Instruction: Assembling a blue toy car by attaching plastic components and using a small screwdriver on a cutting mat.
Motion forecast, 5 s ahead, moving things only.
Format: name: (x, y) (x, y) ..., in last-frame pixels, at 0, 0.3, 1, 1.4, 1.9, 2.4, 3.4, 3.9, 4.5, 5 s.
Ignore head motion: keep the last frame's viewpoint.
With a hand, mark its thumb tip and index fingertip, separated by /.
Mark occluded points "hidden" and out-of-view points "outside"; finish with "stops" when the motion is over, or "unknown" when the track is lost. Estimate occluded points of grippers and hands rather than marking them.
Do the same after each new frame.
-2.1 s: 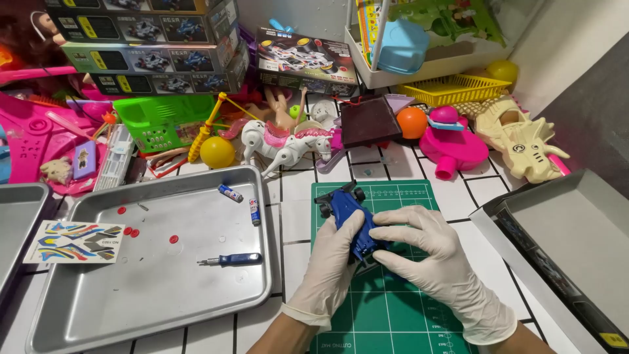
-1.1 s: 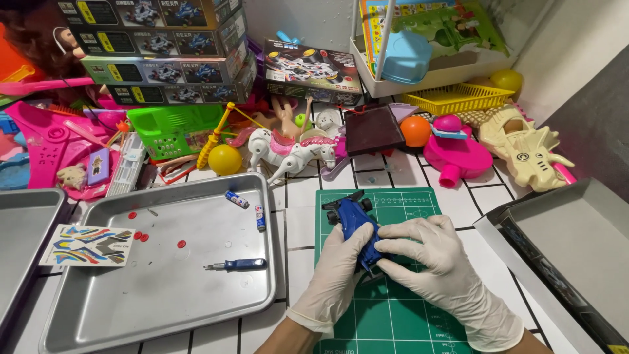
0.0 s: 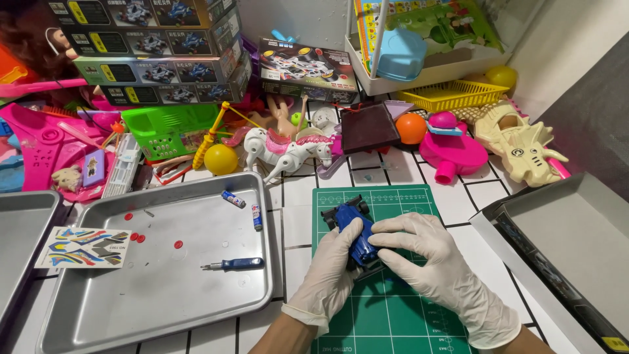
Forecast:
blue toy car: (355, 233) (356, 235) (338, 215) (327, 209) (330, 211) (332, 211) (344, 218) stops
left hand: (359, 218)/(364, 221) (359, 218)/(369, 223) (330, 200)/(339, 198) (316, 197)/(324, 196) (320, 196)/(327, 203) (323, 197)/(330, 203) (342, 206)/(342, 207) stops
right hand: (378, 252)/(369, 241) (376, 254)/(371, 241) (397, 230)/(395, 217) (371, 267)/(365, 246) (373, 261)/(368, 252) (385, 250)/(379, 236) (387, 238)/(382, 227) (378, 238)/(377, 225) stops

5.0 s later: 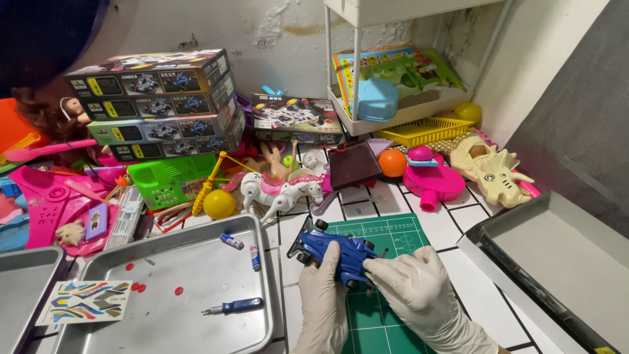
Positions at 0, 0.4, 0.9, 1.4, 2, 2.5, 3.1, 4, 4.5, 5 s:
left hand: (333, 243)/(336, 242) (333, 243)/(336, 241) (333, 241)/(332, 240) (337, 243)/(334, 243) (337, 244)/(322, 242) (343, 246)/(324, 239) (340, 247)/(329, 236) (323, 243)/(328, 242) (335, 246)/(326, 236) (346, 248)/(328, 236)

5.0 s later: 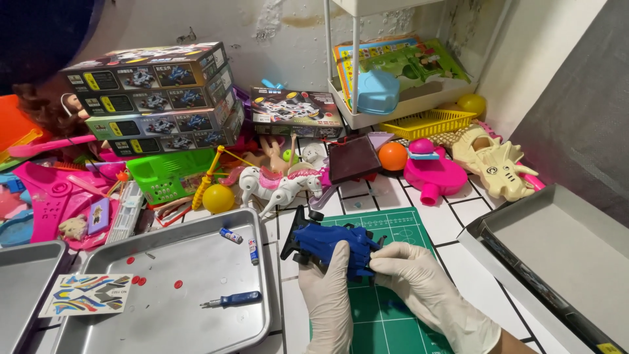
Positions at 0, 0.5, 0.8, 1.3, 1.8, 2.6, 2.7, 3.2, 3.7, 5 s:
left hand: (342, 241)/(325, 230) (340, 240)/(322, 228) (337, 240)/(318, 228) (343, 239)/(326, 229) (344, 238)/(333, 229) (341, 238)/(330, 229) (340, 237)/(327, 227) (337, 235)/(326, 229) (337, 233)/(326, 224) (308, 228)/(328, 226)
right hand: (373, 264)/(376, 258) (373, 258)/(376, 252) (372, 252)/(374, 238) (377, 257)/(362, 253) (371, 258)/(362, 249) (366, 263)/(360, 247) (365, 262)/(358, 246) (370, 252)/(358, 251) (364, 255)/(358, 251) (397, 297)/(378, 287)

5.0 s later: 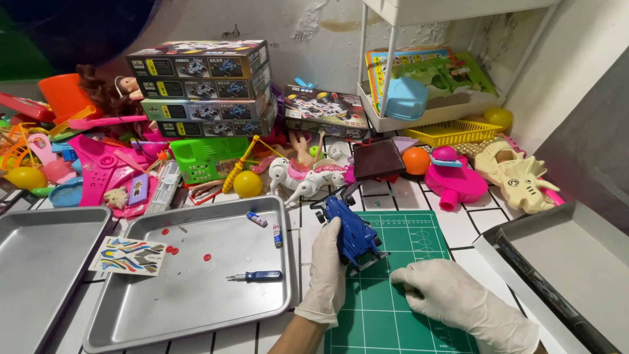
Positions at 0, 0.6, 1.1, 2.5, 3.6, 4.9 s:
blue toy car: (350, 231) (361, 236) (367, 240) (378, 243) stops
small curved blue plastic part: hidden (402, 273) (408, 271) (422, 238) (406, 249) hidden
left hand: (332, 217)/(351, 218) (349, 224)/(358, 227) (353, 226)/(364, 229) (372, 235)/(373, 228) (373, 235)/(374, 225) (381, 243)/(373, 230)
right hand: (409, 293)/(391, 282) (413, 274)/(407, 266) (410, 267)/(412, 245) (427, 241)/(411, 221) (405, 259)/(402, 245) (399, 266)/(394, 251)

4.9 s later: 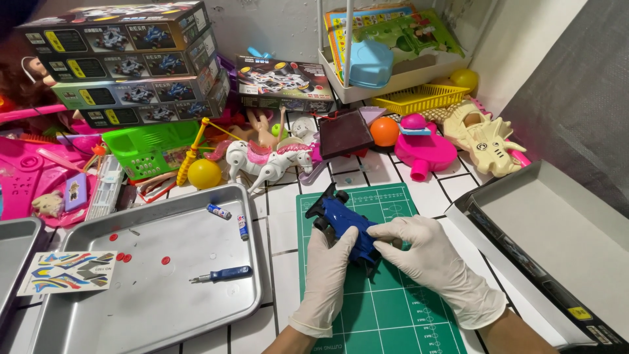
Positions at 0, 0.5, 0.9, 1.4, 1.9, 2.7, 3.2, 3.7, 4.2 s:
blue toy car: (347, 227) (347, 225) (347, 225) (347, 224) (343, 222) (345, 222) (341, 226) (337, 229) (335, 230)
left hand: (353, 226)/(344, 212) (351, 225)/(346, 213) (349, 224)/(343, 209) (353, 225)/(343, 207) (343, 220)/(337, 208) (344, 220)/(340, 211) (344, 225)/(334, 215) (341, 229)/(323, 213) (338, 228)/(322, 214)
right hand: (374, 247)/(368, 232) (378, 242)/(370, 230) (378, 242)/(370, 230) (375, 237)/(369, 229) (376, 237)/(369, 225) (376, 240)/(374, 226) (374, 234)/(370, 227) (368, 233)/(365, 231) (364, 232)/(361, 231)

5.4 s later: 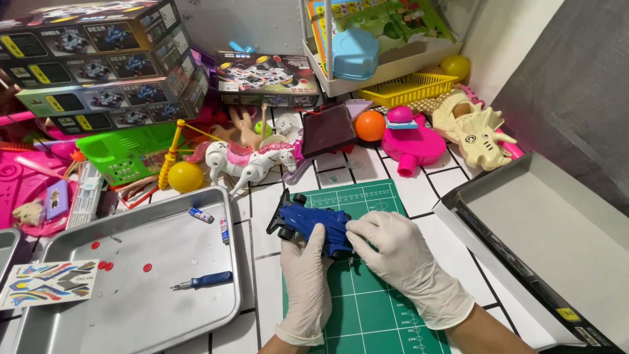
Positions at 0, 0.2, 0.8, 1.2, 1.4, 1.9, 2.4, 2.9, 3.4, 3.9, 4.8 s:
blue toy car: (316, 227) (317, 227) (320, 229) (318, 230) (321, 230) (326, 226) (332, 230) (335, 232) (335, 233) (334, 230) (333, 237)
left hand: (317, 225)/(310, 213) (318, 226)/(311, 214) (325, 231)/(311, 216) (327, 234)/(310, 216) (330, 235)/(314, 216) (332, 229)/(320, 215) (329, 226)/(325, 215) (332, 230)/(332, 223) (333, 230)/(332, 223) (338, 231)/(328, 218) (343, 238)/(324, 224)
right hand: (348, 232)/(349, 227) (347, 235)/(350, 230) (349, 241)/(357, 245) (350, 242)/(356, 246) (351, 244)/(364, 252) (353, 245)/(359, 248) (365, 232)/(359, 232) (361, 253)/(355, 234) (359, 246)/(356, 236) (358, 253)/(358, 240) (360, 243)/(358, 244)

